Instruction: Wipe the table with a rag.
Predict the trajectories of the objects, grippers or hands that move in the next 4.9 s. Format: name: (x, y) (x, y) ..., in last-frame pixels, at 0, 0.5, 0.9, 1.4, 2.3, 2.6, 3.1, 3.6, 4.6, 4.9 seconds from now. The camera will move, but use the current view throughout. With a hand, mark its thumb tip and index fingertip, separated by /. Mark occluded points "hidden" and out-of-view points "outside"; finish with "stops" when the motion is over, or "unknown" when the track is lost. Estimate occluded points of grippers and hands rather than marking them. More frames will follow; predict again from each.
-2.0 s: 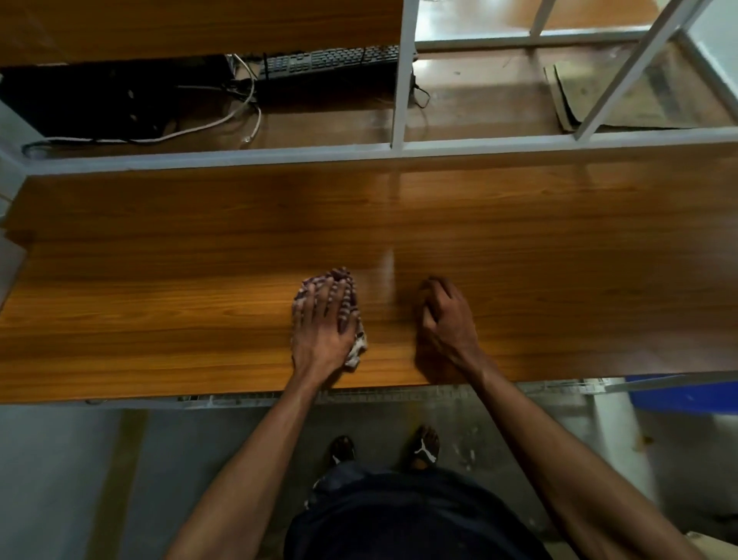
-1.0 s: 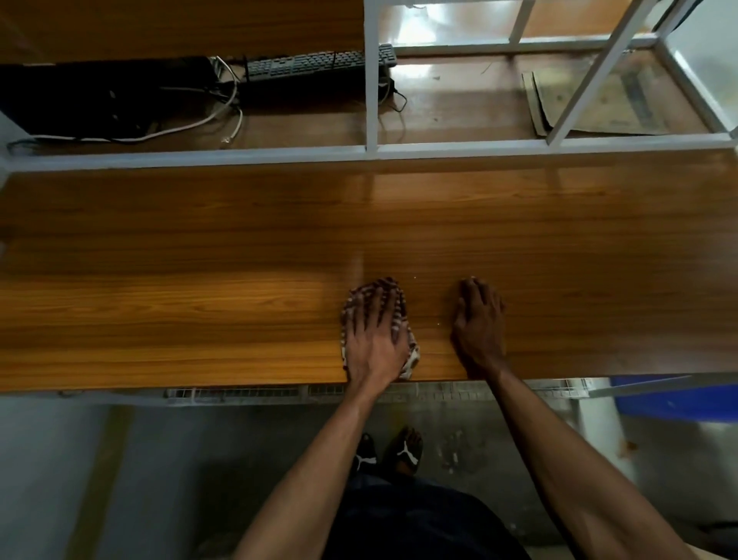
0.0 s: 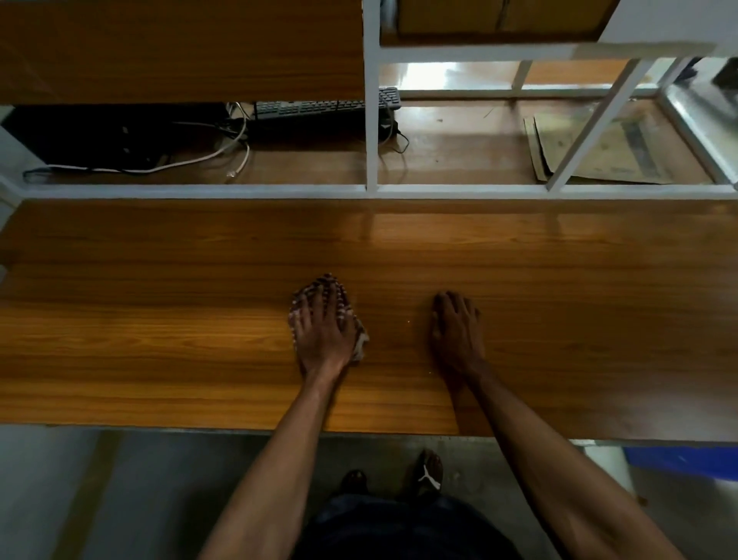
checkered rag: (327, 319) (336, 309) (342, 321) (345, 304) (346, 252) (341, 268) (355, 260) (363, 247) (396, 236) (378, 263)
left hand: (346, 313)/(328, 292) (355, 308)/(345, 285) (362, 320)/(355, 291) (368, 303)/(362, 277) (366, 250)/(355, 231) (358, 268)/(357, 244) (373, 261)/(370, 236) (382, 249)/(378, 223) (418, 238)/(406, 217) (399, 261)/(389, 236)
right hand: (437, 321)/(442, 298) (434, 310)/(434, 285) (432, 308)/(431, 281) (427, 304)/(428, 279) (422, 291)/(423, 266) (421, 293)/(423, 266) (416, 281)/(416, 256) (415, 281)/(417, 253) (418, 278)/(424, 258) (455, 287)/(454, 267)

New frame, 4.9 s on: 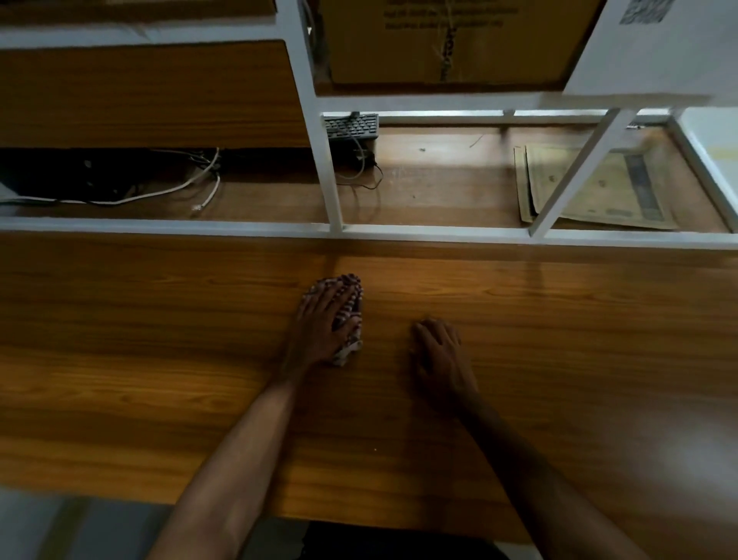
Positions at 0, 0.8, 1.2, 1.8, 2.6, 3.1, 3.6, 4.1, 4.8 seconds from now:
checkered rag: (333, 318) (355, 369) (296, 413) (344, 416) (381, 439) (429, 424) (438, 410) (426, 378) (425, 350)
left hand: (355, 317)/(348, 287) (378, 373)/(369, 338) (321, 409)/(302, 376) (371, 419)/(358, 381) (407, 443)/(396, 399) (456, 432)/(438, 390) (465, 416)/(444, 378) (457, 379)/(433, 344) (443, 354)/(442, 321)
right hand: (413, 351)/(416, 326) (421, 364)/(420, 337) (425, 403)/(428, 373) (422, 408)/(426, 375) (453, 410)/(455, 378) (479, 409)/(475, 377) (482, 411)/(477, 378) (480, 397)/(480, 366) (470, 349)/(471, 325)

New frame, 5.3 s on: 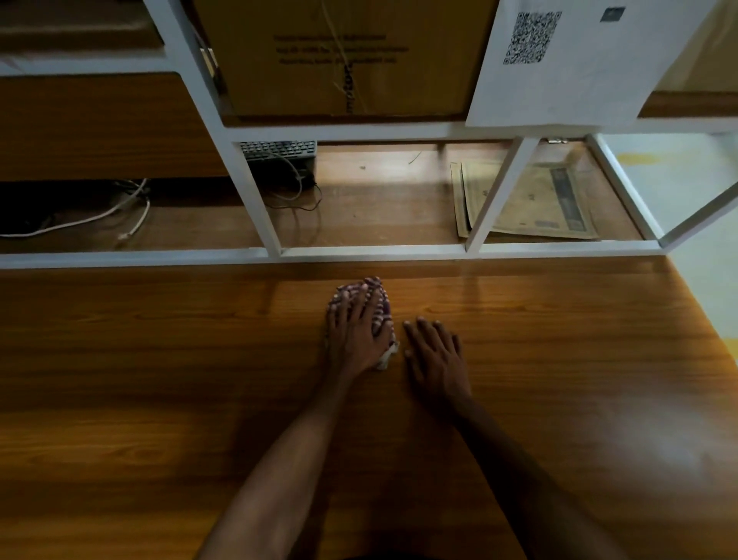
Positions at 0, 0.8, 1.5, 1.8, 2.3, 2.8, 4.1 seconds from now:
checkered rag: (363, 321) (343, 313) (374, 328) (395, 362) (421, 387) (366, 432) (379, 389)
left hand: (387, 325)/(373, 295) (365, 314)/(354, 283) (397, 329)/(382, 301) (419, 364)/(405, 328) (445, 387)/(432, 350) (393, 433)/(381, 389) (400, 396)/(392, 359)
right hand: (409, 352)/(411, 324) (410, 349)/(413, 319) (431, 351)/(433, 326) (436, 358)/(437, 334) (454, 375)/(450, 344) (445, 383)/(446, 356) (438, 400)/(442, 374)

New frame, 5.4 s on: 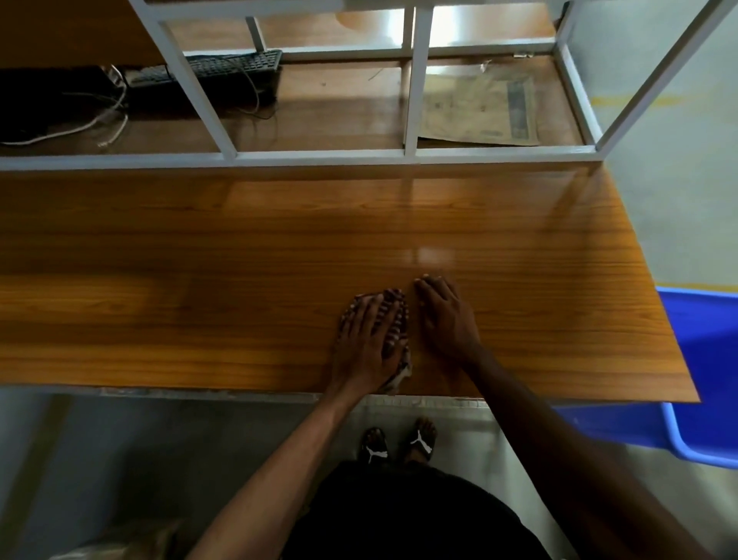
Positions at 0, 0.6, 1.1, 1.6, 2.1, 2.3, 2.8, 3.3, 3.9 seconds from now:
checkered rag: (377, 337) (368, 316) (372, 316) (377, 316) (375, 314) (376, 280) (377, 306) (386, 319) (385, 312)
left hand: (399, 338)/(390, 302) (394, 318)/(378, 282) (397, 319)/(383, 282) (402, 319)/(388, 282) (399, 317)/(390, 280) (399, 283)/(388, 251) (402, 309)/(390, 275) (409, 321)/(397, 287) (407, 313)/(393, 279)

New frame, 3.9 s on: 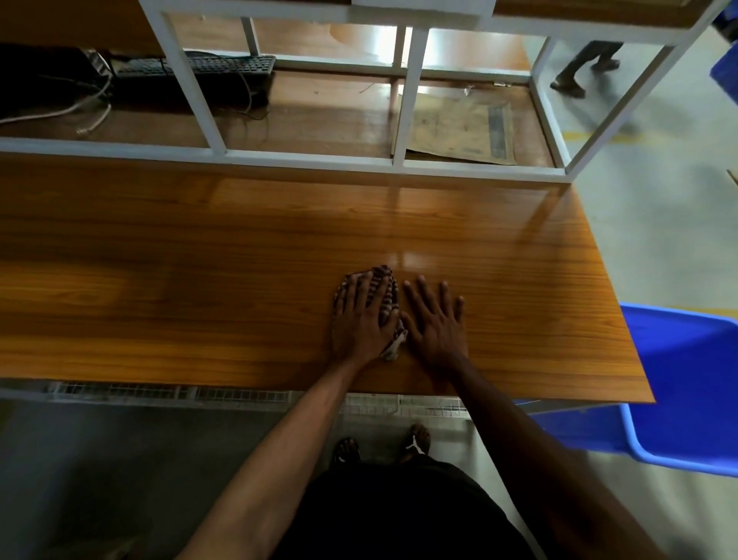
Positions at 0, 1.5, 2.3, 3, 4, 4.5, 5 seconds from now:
checkered rag: (371, 311) (340, 258) (368, 347) (359, 324) (425, 289) (426, 267) (401, 232)
left hand: (393, 312)/(380, 279) (359, 254)/(345, 230) (378, 349)/(383, 316) (383, 321)/(359, 291) (444, 282)/(426, 257) (443, 266)/(433, 238) (423, 232)/(405, 205)
right hand: (404, 315)/(413, 283) (444, 291)/(437, 273) (453, 304)/(445, 282) (470, 325)/(465, 302) (488, 284)/(478, 269) (468, 259)/(464, 244) (461, 248)/(462, 234)

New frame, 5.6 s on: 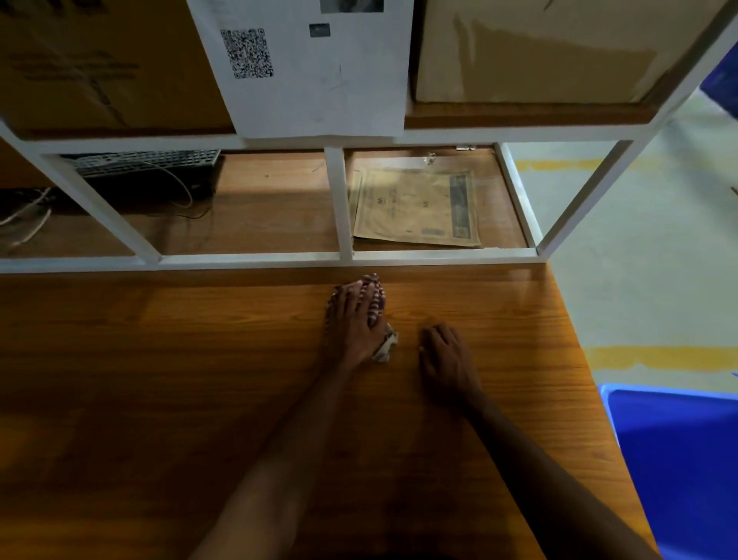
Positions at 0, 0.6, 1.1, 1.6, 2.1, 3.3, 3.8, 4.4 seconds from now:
checkered rag: (362, 318) (349, 300) (373, 299) (372, 301) (398, 296) (449, 334) (459, 353) (451, 377)
left hand: (383, 317)/(366, 286) (375, 295)/(347, 271) (400, 294)/(380, 270) (389, 303)/(387, 275) (413, 300)/(420, 273) (474, 334)/(458, 300) (493, 357)/(469, 318) (419, 361)/(415, 334)
right hand: (423, 349)/(421, 332) (425, 345)/(423, 324) (426, 348)/(424, 327) (426, 347)/(424, 327) (426, 348)/(424, 328) (492, 362)/(486, 331) (498, 349)/(492, 335) (444, 387)/(452, 355)

